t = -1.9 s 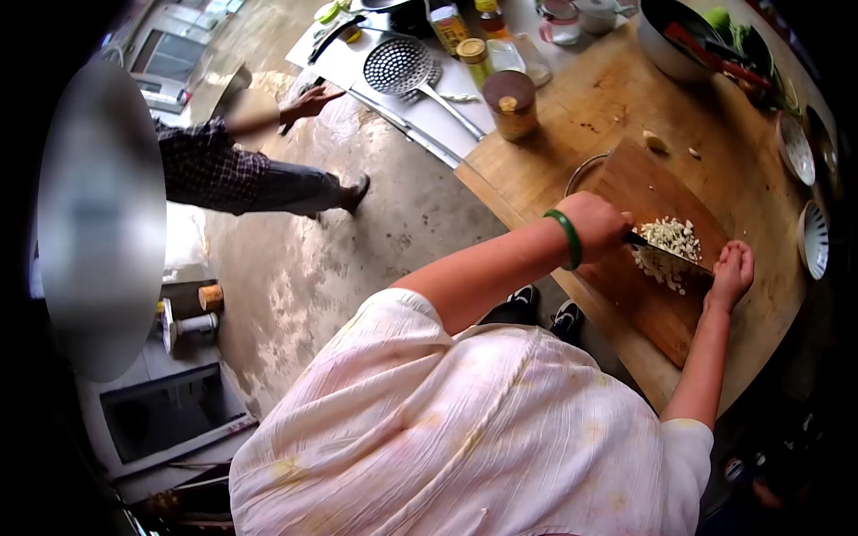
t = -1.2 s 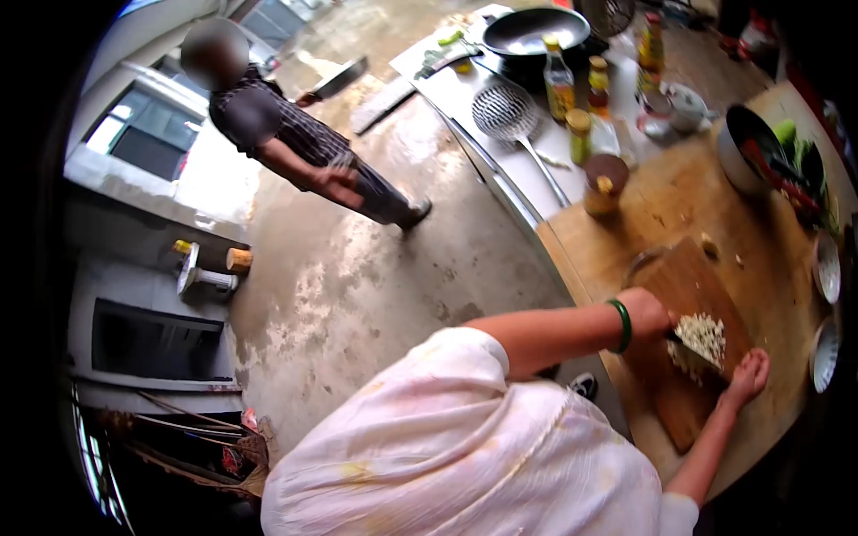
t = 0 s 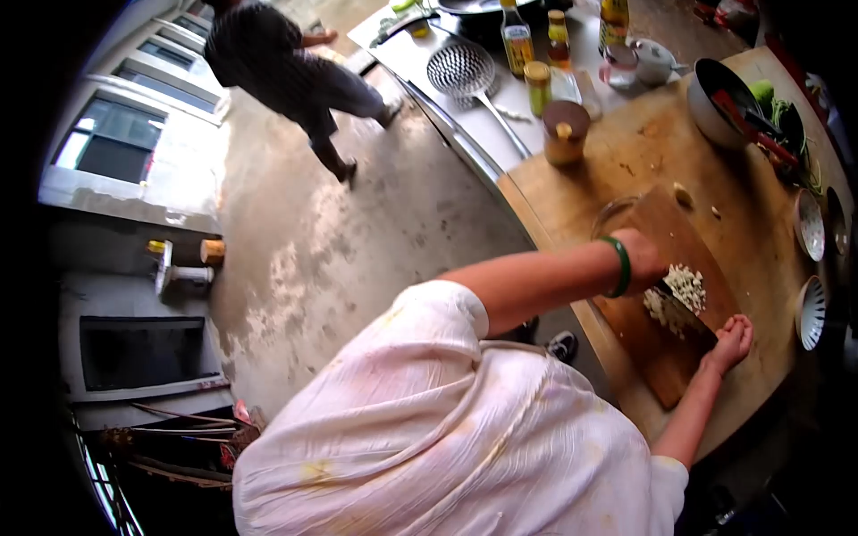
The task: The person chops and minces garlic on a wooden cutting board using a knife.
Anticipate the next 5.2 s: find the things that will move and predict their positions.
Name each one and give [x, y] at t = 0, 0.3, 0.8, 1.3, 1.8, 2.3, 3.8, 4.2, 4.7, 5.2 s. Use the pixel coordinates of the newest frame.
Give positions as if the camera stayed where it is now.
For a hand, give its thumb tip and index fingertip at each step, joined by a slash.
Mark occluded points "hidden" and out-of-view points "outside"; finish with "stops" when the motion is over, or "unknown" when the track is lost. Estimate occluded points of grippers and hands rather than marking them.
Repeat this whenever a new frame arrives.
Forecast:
kitchen knife with dark handle: [682, 310] [683, 316] [678, 311] [688, 270] [681, 279] [684, 286] [685, 300] [683, 274] [686, 296] [672, 302]
left hand: [642, 282]/[639, 281] [641, 288]/[641, 284] [645, 289]/[640, 281] [660, 245]/[654, 230] [647, 252]/[638, 239] [662, 259]/[655, 247] [638, 274]/[641, 270] [638, 248]/[637, 244] [648, 263]/[649, 259] [644, 281]/[636, 272]
right hand: [738, 319]/[736, 316] [741, 316]/[739, 312] [737, 319]/[737, 317] [742, 278]/[739, 280] [742, 289]/[736, 287] [738, 301]/[734, 300] [746, 300]/[743, 296] [738, 284]/[734, 281] [739, 301]/[739, 296] [739, 295]/[736, 297]

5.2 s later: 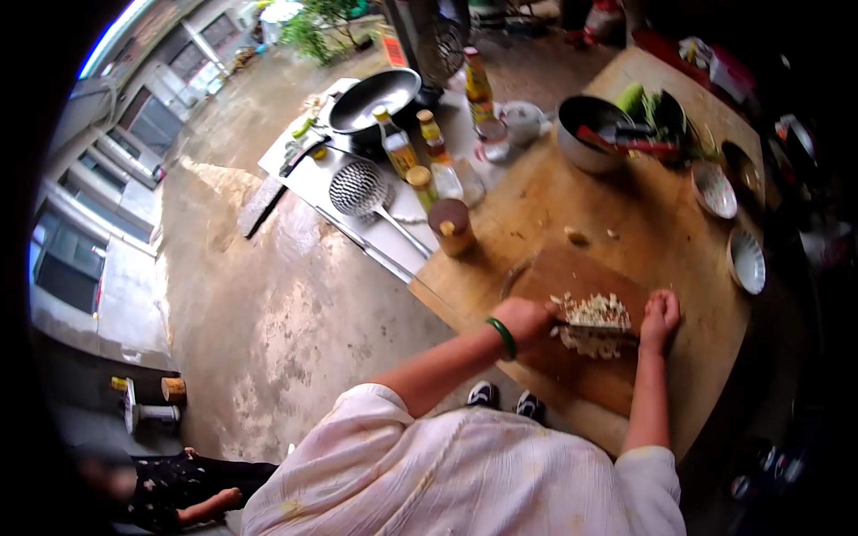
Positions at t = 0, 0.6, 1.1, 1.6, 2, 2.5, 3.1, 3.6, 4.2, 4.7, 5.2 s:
kitchen knife with dark handle: [591, 331] [605, 331] [606, 323] [602, 364] [604, 324] [605, 315] [595, 326] [604, 320] [592, 308] [591, 312] [597, 314]
left hand: [555, 326]/[546, 321] [572, 330]/[564, 320] [560, 338]/[551, 329] [565, 368]/[555, 358] [570, 313]/[559, 305] [573, 313]/[561, 298] [561, 319]/[553, 309] [567, 316]/[558, 305] [559, 301]/[546, 293] [556, 306]/[546, 298] [566, 307]/[554, 300]
right hand: [657, 293]/[654, 297] [665, 306]/[660, 304] [667, 309]/[662, 312] [664, 334]/[662, 335] [664, 288]/[659, 291] [660, 294]/[657, 299] [659, 302]/[654, 302] [667, 293]/[661, 295] [650, 280]/[646, 281] [653, 286]/[647, 289] [657, 295]/[653, 296]

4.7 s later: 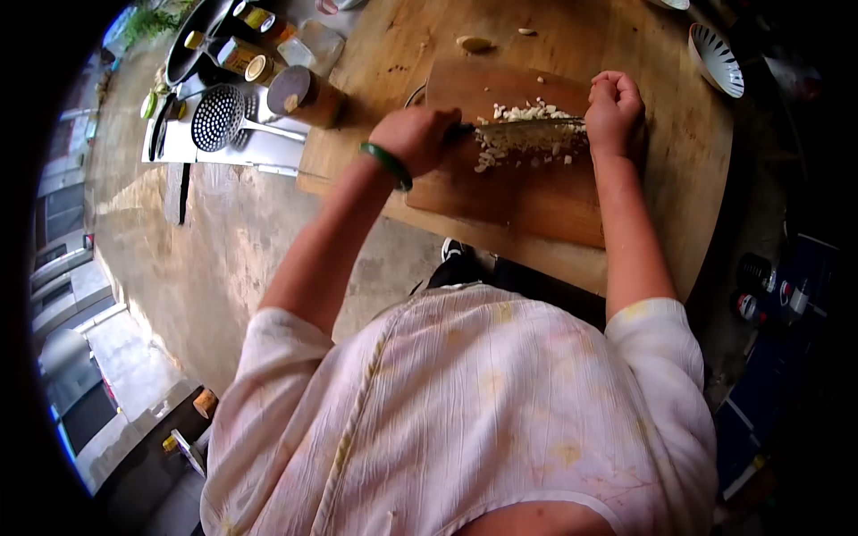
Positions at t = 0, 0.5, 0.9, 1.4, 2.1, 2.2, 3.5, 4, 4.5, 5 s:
kitchen knife with dark handle: [523, 129] [532, 129] [548, 144] [551, 147] [449, 93] [439, 95] [441, 118] stops
left hand: [468, 134]/[452, 128] [479, 132]/[460, 127] [473, 155]/[472, 154] [483, 188]/[477, 179] [437, 145]/[446, 164] [429, 143]/[438, 163] outside outside outside outside
right hand: [601, 81]/[594, 86] [610, 94]/[605, 94] [617, 101]/[608, 101] [608, 95]/[601, 94] [667, 304]/[671, 303] [664, 320]/[668, 318] [624, 231]/[612, 230] outside outside outside

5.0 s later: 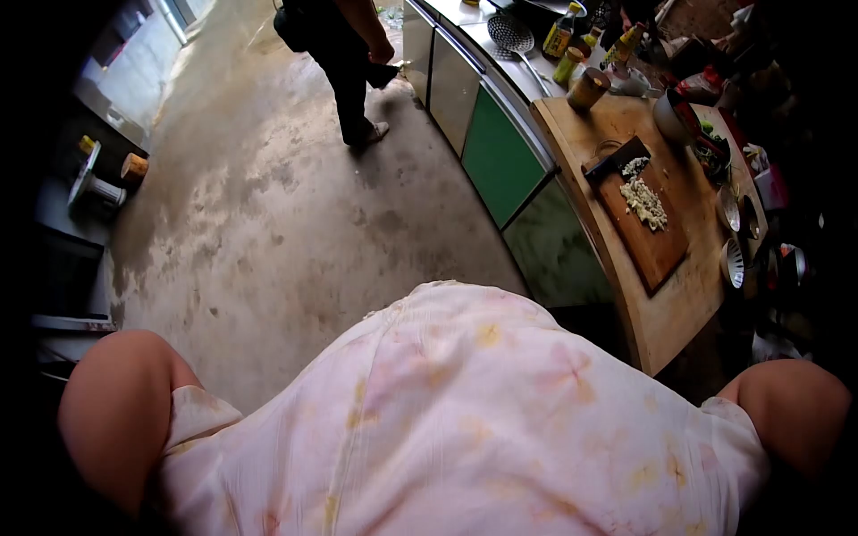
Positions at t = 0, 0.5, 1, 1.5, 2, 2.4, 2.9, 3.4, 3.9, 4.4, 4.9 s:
right hand: [777, 400]/[795, 262] [797, 423]/[820, 296] [817, 420]/[837, 292] unknown

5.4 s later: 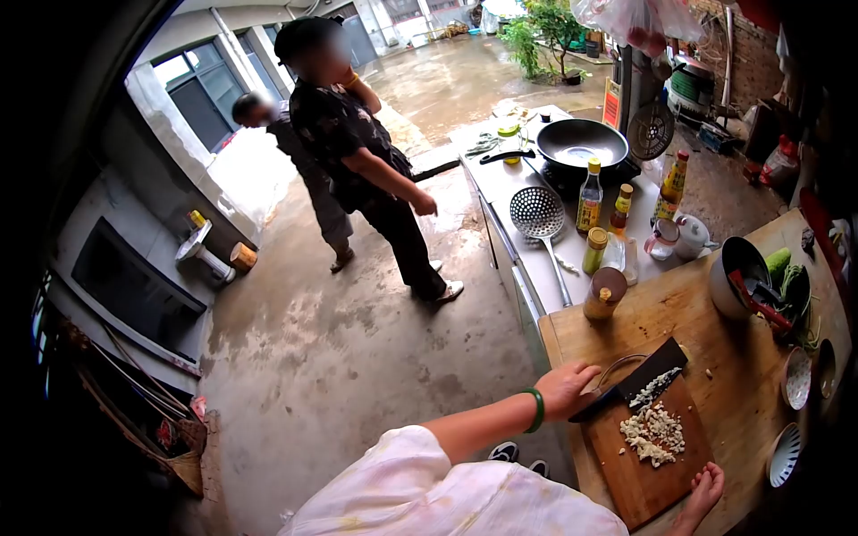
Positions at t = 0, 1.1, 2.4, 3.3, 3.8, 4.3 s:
kitchen knife with dark handle: [643, 375] [647, 377] [660, 427] [669, 438] [668, 439] [675, 410]
left hand: [592, 393]/[599, 371] [612, 406]/[613, 384] [616, 436]/[636, 424] [627, 437]/[645, 431] [646, 419]/[658, 420] [640, 408]/[654, 403]
right hand: [708, 472]/[710, 463] [680, 511]/[686, 504] [686, 473]/[690, 464] [692, 472]/[698, 464] [668, 480]/[679, 472] [680, 470]/[687, 459]

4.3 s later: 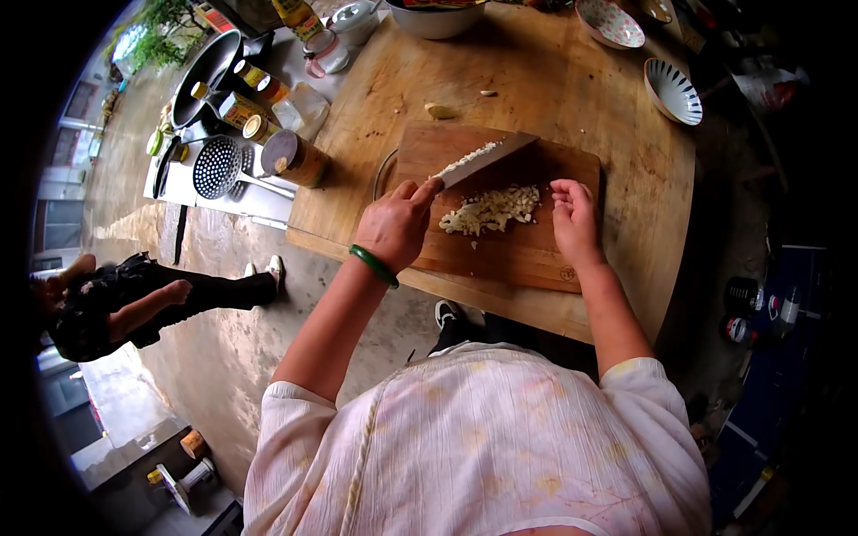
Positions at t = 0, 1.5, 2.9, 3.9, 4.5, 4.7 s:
kitchen knife with dark handle: [480, 159] [476, 245] [475, 169] [478, 170] [482, 183] [485, 190]
left hand: [424, 205]/[435, 185] [417, 240]/[430, 230] [438, 226]/[444, 198] [428, 188]/[408, 185] [438, 203]/[417, 197] [439, 213]/[418, 212]
right hand: [560, 200]/[554, 185] [588, 245]/[580, 239] [556, 149]/[556, 143] [548, 143]/[538, 134] [551, 156]/[540, 152] [554, 157]/[541, 153]

